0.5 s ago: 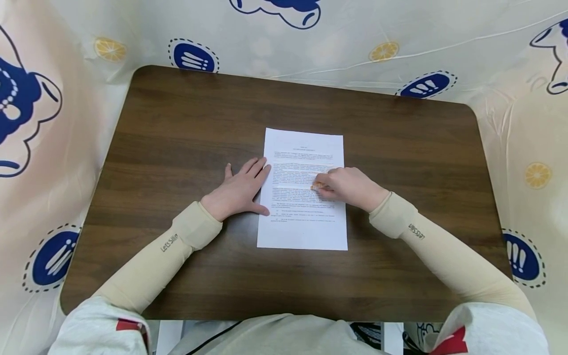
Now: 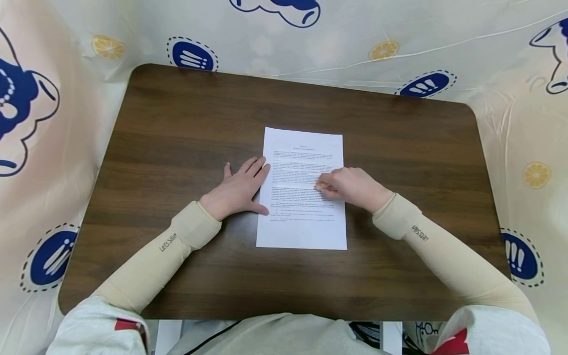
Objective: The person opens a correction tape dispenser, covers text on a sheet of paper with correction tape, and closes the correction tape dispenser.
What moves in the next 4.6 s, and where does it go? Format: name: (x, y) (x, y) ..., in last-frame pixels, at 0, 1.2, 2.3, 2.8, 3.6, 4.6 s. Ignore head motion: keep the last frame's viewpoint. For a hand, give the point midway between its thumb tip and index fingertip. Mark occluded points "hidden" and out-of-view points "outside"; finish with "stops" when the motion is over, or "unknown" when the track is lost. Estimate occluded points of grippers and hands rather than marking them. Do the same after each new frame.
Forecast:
orange correction tape dispenser: (319, 185) (328, 186) (331, 186) (334, 186) (340, 186) (308, 184)
right hand: (313, 190) (321, 191) (327, 191) (329, 191) (336, 192) (300, 187)

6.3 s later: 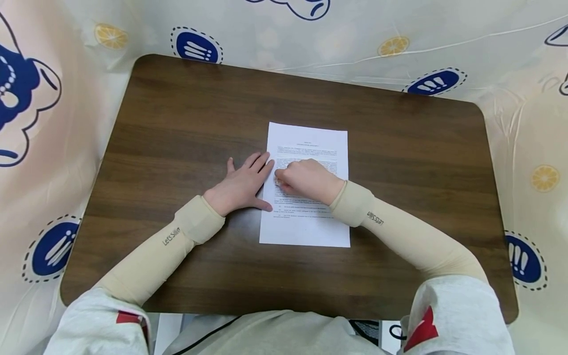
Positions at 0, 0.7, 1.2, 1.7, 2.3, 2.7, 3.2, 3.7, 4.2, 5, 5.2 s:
orange correction tape dispenser: (279, 181) (284, 182) (289, 182) (293, 182) (298, 183) (300, 182) (302, 184) (305, 184) (309, 184) (316, 184) (318, 183)
right hand: (276, 183) (282, 185) (284, 186) (289, 187) (294, 187) (295, 187) (297, 187) (300, 188) (304, 188) (310, 189) (311, 189)

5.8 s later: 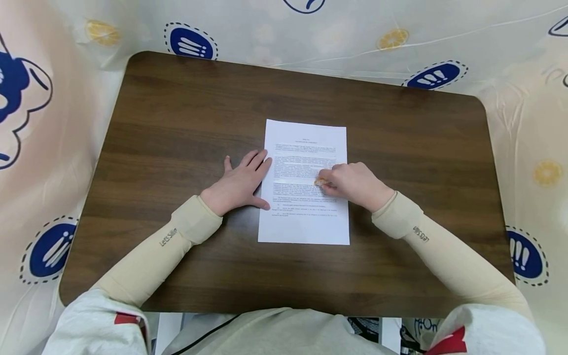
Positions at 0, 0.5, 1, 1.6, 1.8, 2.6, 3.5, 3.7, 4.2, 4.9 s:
orange correction tape dispenser: (320, 181) (323, 182) (327, 182) (334, 183) (336, 183) (343, 183) (348, 183) (350, 183) (350, 184) (327, 189)
right hand: (314, 187) (317, 187) (320, 187) (328, 188) (328, 188) (335, 187) (340, 188) (341, 188) (341, 188) (318, 193)

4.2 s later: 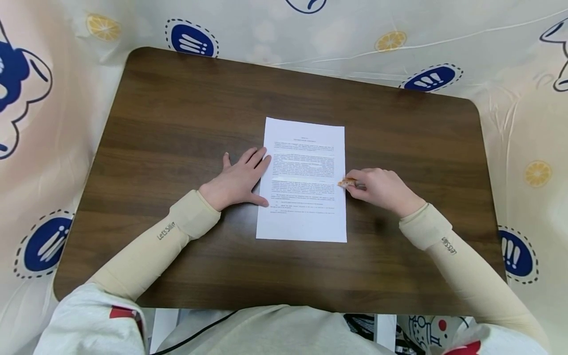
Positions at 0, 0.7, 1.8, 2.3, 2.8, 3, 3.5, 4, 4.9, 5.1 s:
orange correction tape dispenser: (348, 182) (326, 186) (287, 198) (285, 199) (287, 200) (289, 201) (295, 201) (301, 201) (309, 202) (311, 201)
right hand: (339, 186) (317, 191) (281, 204) (280, 204) (284, 204) (285, 204) (290, 206) (295, 206) (303, 205) (306, 205)

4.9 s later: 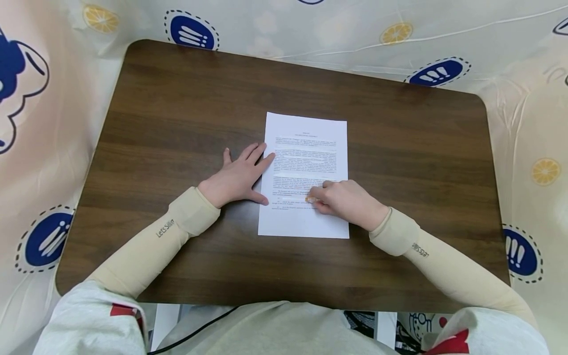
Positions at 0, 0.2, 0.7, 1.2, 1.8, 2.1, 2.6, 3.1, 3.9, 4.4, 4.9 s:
orange correction tape dispenser: (311, 199) (312, 198) (318, 199) (322, 199) (329, 199) (332, 199) (337, 200) (340, 198) (336, 193) (314, 189) (295, 188)
right hand: (305, 202) (308, 202) (312, 203) (316, 202) (323, 202) (326, 202) (332, 202) (333, 203) (329, 197) (307, 192) (288, 191)

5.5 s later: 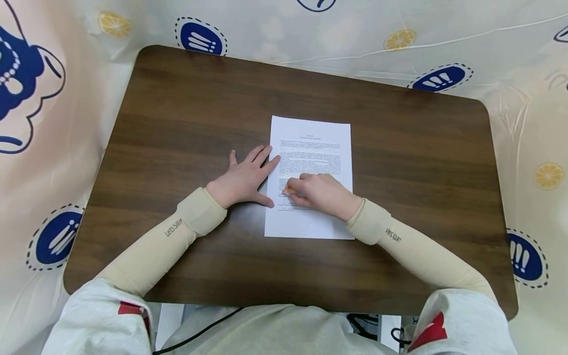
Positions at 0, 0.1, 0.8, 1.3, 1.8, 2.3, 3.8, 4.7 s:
orange correction tape dispenser: (289, 190) (289, 190) (292, 192) (297, 192) (305, 192) (312, 192) (336, 193) (349, 193)
right hand: (283, 195) (282, 195) (288, 195) (292, 196) (299, 196) (305, 195) (331, 195) (343, 196)

